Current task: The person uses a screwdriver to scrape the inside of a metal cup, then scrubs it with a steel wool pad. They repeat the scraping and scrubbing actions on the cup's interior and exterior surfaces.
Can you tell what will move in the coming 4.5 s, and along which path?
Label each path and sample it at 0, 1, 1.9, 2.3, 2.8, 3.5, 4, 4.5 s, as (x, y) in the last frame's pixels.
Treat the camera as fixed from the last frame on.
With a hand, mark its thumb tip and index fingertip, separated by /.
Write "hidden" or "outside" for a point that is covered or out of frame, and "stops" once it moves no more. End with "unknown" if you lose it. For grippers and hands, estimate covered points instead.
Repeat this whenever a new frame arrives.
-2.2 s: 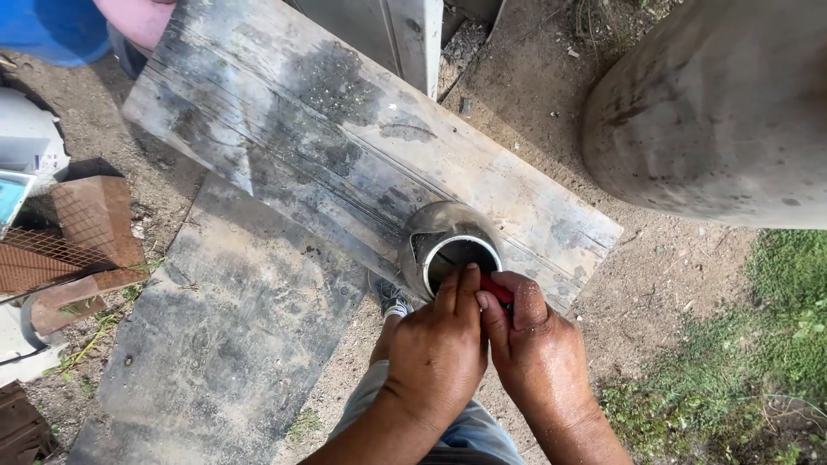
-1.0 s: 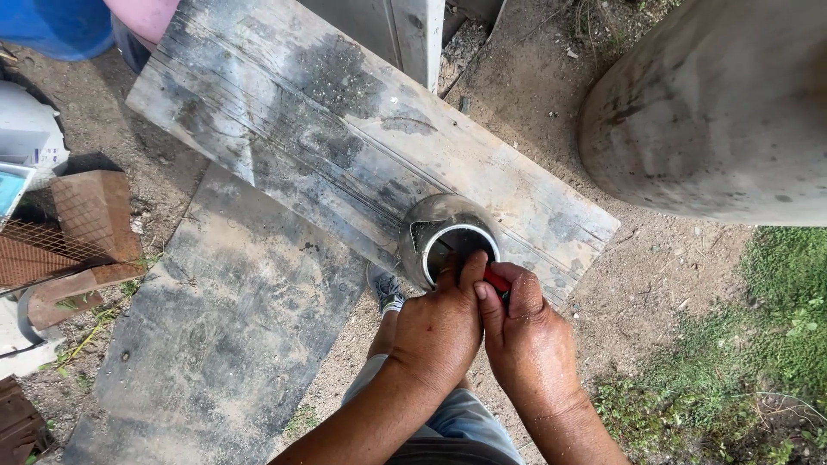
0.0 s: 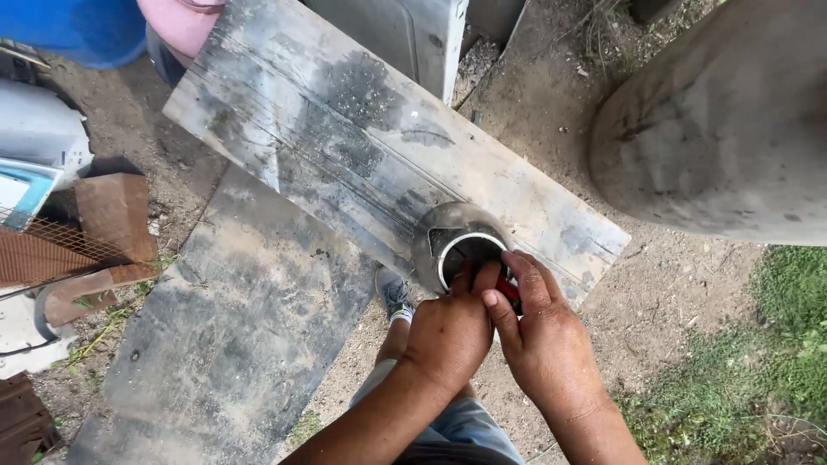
red-handled screwdriver: (504, 284) hidden (504, 281) (509, 289) (493, 299) (494, 291) stops
right hand: (488, 296)/(507, 255) (500, 248)/(514, 206) (488, 288)/(508, 258) (496, 288)/(521, 242) (524, 238)/(526, 201) (487, 308)/(493, 283) (490, 305)/(497, 280) (576, 307)/(601, 241)

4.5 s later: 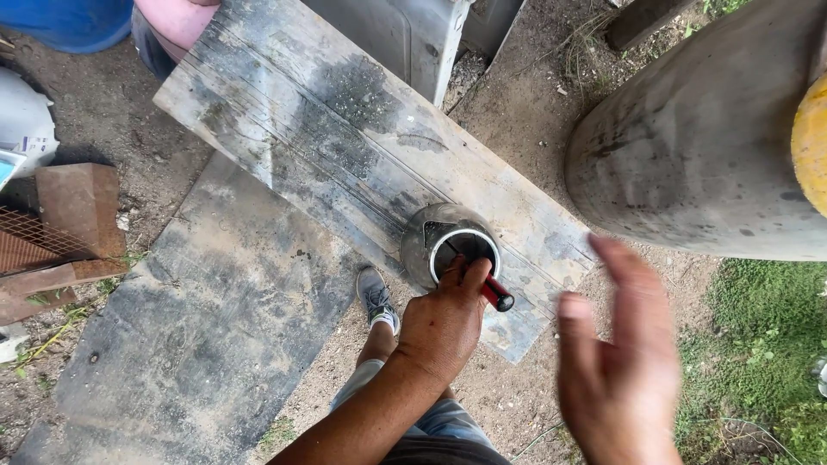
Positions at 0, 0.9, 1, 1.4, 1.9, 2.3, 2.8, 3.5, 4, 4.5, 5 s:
right hand: (574, 300)/(597, 239) (476, 280)/(499, 240) (472, 295)/(492, 274) (475, 291)/(491, 279) (474, 288)/(488, 281) (468, 288)/(485, 282) (499, 234)/(514, 193) (477, 292)/(496, 284) (463, 290)/(489, 277) (463, 289)/(491, 277) (461, 290)/(480, 272)

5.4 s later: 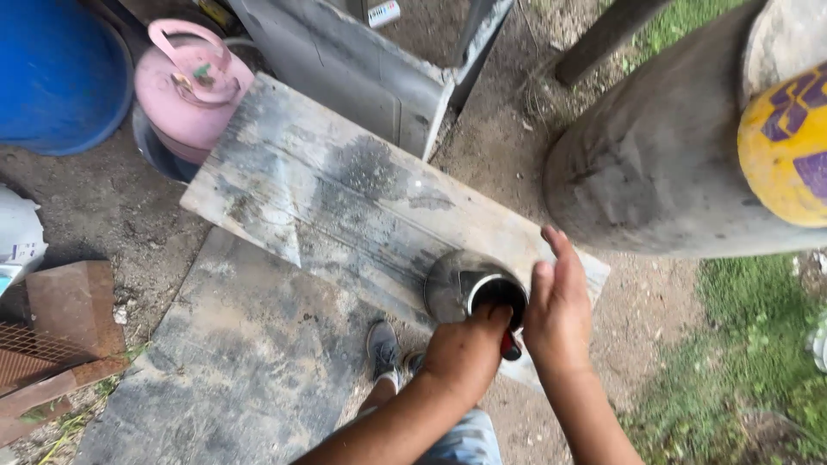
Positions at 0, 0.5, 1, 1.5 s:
left hand: (496, 335)/(503, 324) (492, 323)/(500, 302) (502, 338)/(509, 325) (495, 342)/(510, 315)
right hand: (547, 265)/(549, 232) (509, 289)/(513, 255) (510, 347)/(521, 325) (505, 351)/(516, 324)

